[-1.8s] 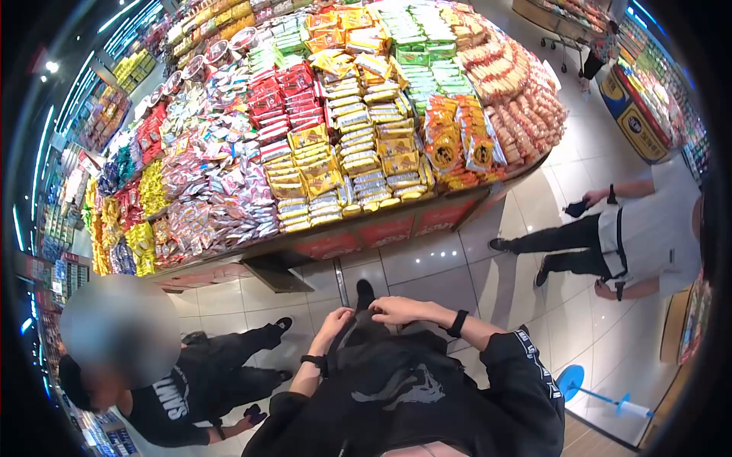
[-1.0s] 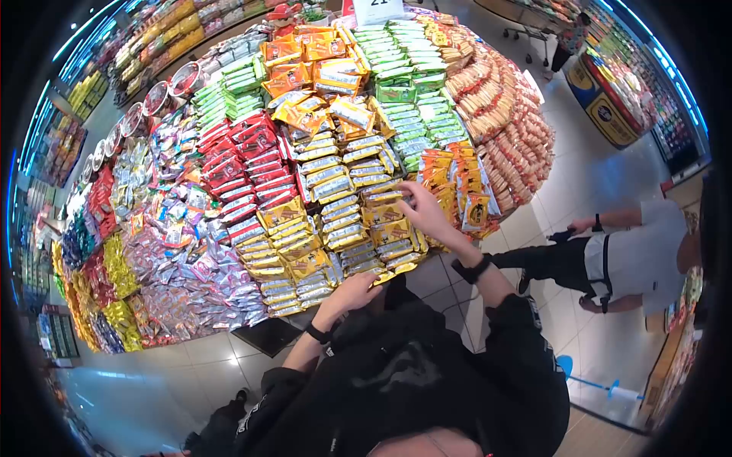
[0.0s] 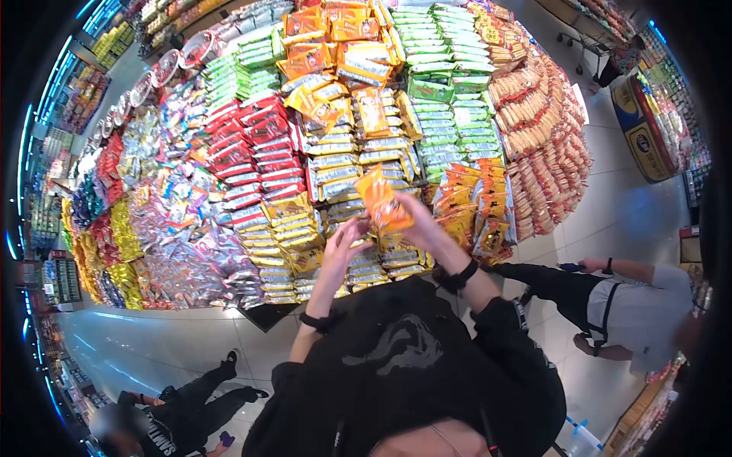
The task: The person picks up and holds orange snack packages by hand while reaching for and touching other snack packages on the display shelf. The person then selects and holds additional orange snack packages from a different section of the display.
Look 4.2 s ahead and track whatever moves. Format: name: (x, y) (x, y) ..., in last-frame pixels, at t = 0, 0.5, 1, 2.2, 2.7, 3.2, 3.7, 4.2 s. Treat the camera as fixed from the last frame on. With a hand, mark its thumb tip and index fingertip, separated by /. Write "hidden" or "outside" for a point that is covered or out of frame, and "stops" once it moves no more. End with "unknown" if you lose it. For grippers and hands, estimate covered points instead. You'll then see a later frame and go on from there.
orange snack package: (383, 200) (343, 253) (322, 266) (325, 270) (332, 271) (339, 273) (335, 275) hidden
orange snack package: (371, 111) (371, 111) (364, 115) (315, 284) (321, 285) (326, 286) (324, 289) hidden
yellow snack package: (407, 115) (407, 115) hidden (406, 111) (390, 175) (382, 165) stops
left hand: (351, 228)/(359, 219) (334, 238)/(338, 237) (315, 255)/(319, 250) (314, 266)/(313, 257) (320, 266)/(319, 255) (332, 268)/(329, 256) (328, 270)/(326, 258) unknown
right hand: (397, 193)/(378, 193) (384, 171)/(386, 165) (359, 123)/(374, 123) (408, 124)/(421, 114) (417, 180)/(413, 167) (401, 164)/(402, 151) (398, 160)/(408, 146) (400, 152)/(406, 143)

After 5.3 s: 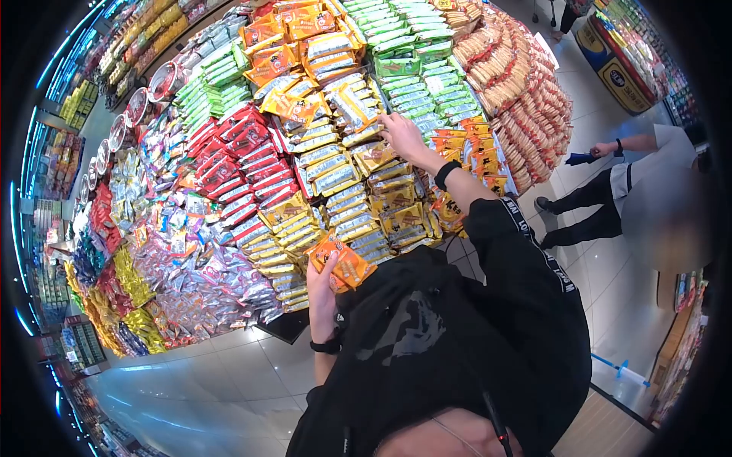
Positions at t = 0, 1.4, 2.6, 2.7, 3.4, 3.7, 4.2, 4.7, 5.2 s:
left hand: (334, 255)/(329, 245) (331, 251)/(325, 239) (327, 259)/(324, 249) (319, 262)/(316, 252) (320, 258)/(317, 249) (319, 261)/(316, 252) (321, 255)/(317, 246) stops
right hand: (384, 133)/(383, 120) (391, 146)/(391, 124) (388, 128)/(395, 114) (378, 129)/(386, 116) (373, 119)/(378, 107) (380, 115)/(385, 114) stops

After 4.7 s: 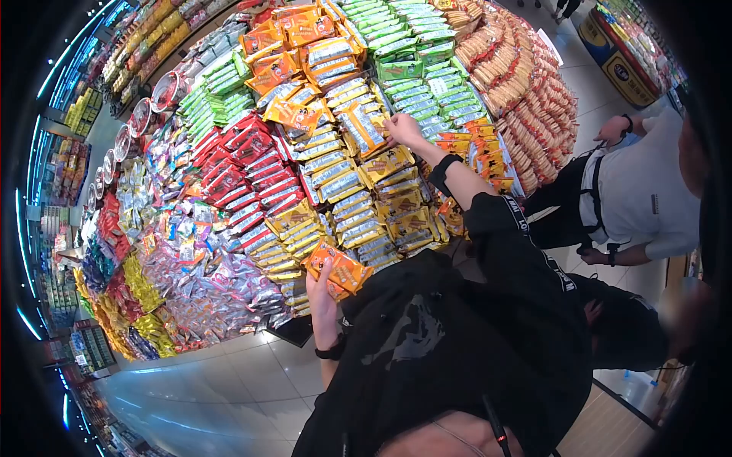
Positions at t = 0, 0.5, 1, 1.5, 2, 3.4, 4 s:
orange snack package: (361, 129) (361, 129) (366, 155) (405, 152) (396, 157) (374, 167) (369, 143)
right hand: (383, 121)/(388, 128) (387, 122)/(399, 119) (369, 175)/(379, 156) (401, 144)/(407, 144) (391, 132)/(405, 131) (365, 143)/(370, 132) (358, 122)/(368, 115)

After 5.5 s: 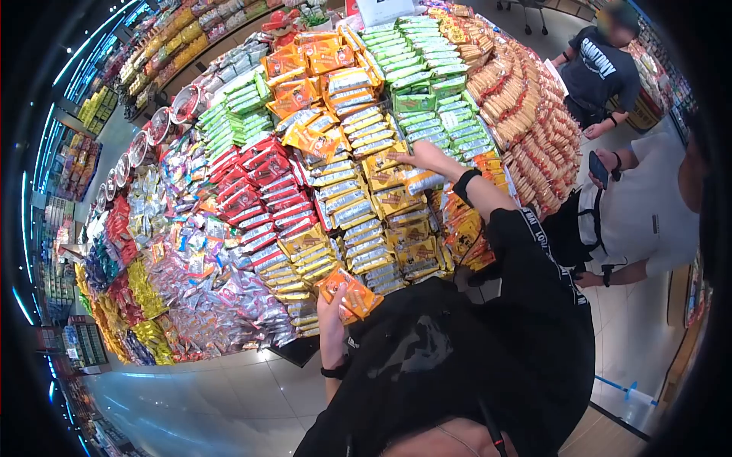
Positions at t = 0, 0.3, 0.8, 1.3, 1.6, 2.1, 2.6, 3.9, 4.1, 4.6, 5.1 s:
orange snack package: (351, 294) (357, 291) (357, 294) (358, 294) (358, 292) (359, 292) (357, 293) (353, 295) (359, 292) (357, 294) (376, 297)
orange snack package: (422, 182) (410, 190) (423, 198) (418, 195) (410, 188) (407, 190) (406, 187) (425, 249) (424, 255) (413, 253) (364, 244)
left hand: (342, 287)/(338, 278) (346, 284)/(342, 274) (349, 287)/(345, 278) (352, 288)/(347, 277) (351, 285)/(346, 277) (351, 286)/(346, 277) (348, 288)/(345, 278) (343, 290)/(341, 281) (348, 284)/(348, 276) (347, 286)/(347, 277) (374, 293)/(372, 275)
right hand: (398, 159)/(424, 161) (386, 164)/(407, 165) (402, 175)/(427, 177) (400, 173)/(413, 180) (399, 163)/(411, 176) (392, 169)/(412, 174) (389, 161)/(405, 158) (424, 222)/(414, 235) (417, 234)/(407, 253) (410, 237)/(396, 247) (367, 257)/(365, 239)

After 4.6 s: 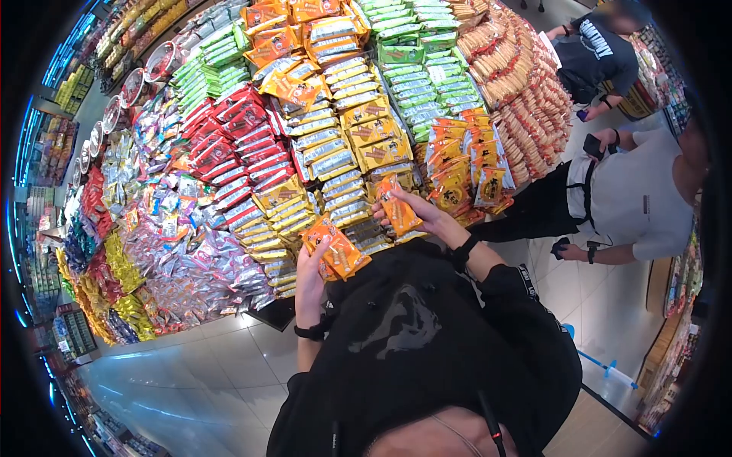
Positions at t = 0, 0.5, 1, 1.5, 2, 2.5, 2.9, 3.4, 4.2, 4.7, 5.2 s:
orange snack package: (336, 248) (358, 251) (338, 264) (312, 282) (306, 279) (311, 274) (319, 262) (318, 266) (305, 288) (301, 267) (297, 252)
orange snack package: (397, 206) (344, 194) (324, 245) (316, 268) (311, 264) (316, 259) (327, 248) (326, 251) (309, 272) (307, 252) (306, 239)
orange snack package: (285, 71) (285, 71) (285, 71) (285, 71) (285, 71) (285, 71) (285, 71) (285, 71) (278, 67) (275, 52) (278, 51)
left hand: (325, 240)/(325, 230) (355, 246)/(353, 227) (331, 260)/(325, 238) (299, 279)/(297, 269) (292, 277)/(288, 267) (298, 271)/(294, 261) (305, 257)/(305, 248) (305, 261)/(303, 249) (292, 284)/(289, 276) (290, 262)/(287, 254) (288, 248)/(287, 241)
right hand: (394, 188)/(378, 199) (347, 206)/(346, 188) (351, 246)/(341, 233) (343, 129)/(339, 104) (309, 112)/(302, 85) (364, 124)/(365, 104) (548, 144)/(540, 134) (468, 34)/(457, 8) (310, 69)/(288, 55) (279, 58)/(295, 45) (282, 53)/(302, 44)

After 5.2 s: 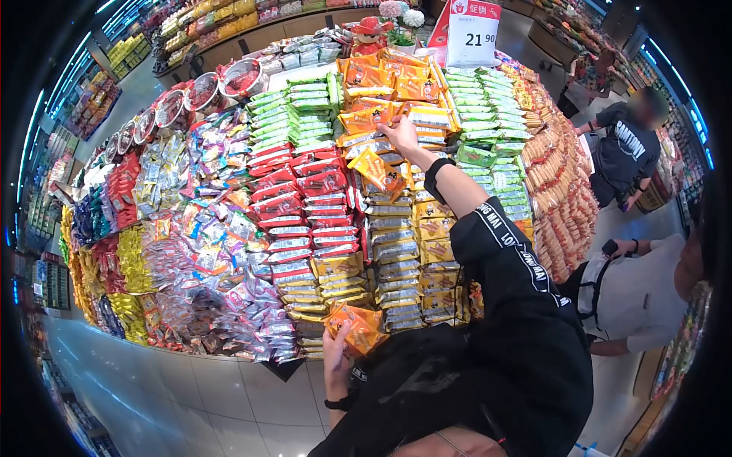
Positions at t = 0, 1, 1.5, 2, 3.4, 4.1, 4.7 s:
orange snack package: (355, 329) (358, 329) (361, 332) (360, 318) (349, 303) (335, 314) (301, 339)
orange snack package: hidden hidden hidden hidden (361, 297) (348, 304) (316, 328)
orange snack package: (366, 319) (370, 318) (373, 321) (372, 305) (372, 285) (358, 292) (332, 300)
orange snack package: (367, 119) (357, 122) (359, 127) (371, 125) (394, 262) (380, 283) (352, 303)
left hand: (347, 325)/(344, 315) (351, 324)/(346, 315) (354, 327)/(350, 317) (350, 312)/(348, 302) (343, 310)/(345, 282) (336, 332)/(348, 311) (331, 339)/(323, 326)
right hand: (377, 126)/(395, 122) (374, 125)/(385, 118) (373, 133)/(384, 128) (394, 128)/(399, 126) (403, 295)/(410, 291) (396, 314)/(402, 312) (409, 238)/(404, 219)

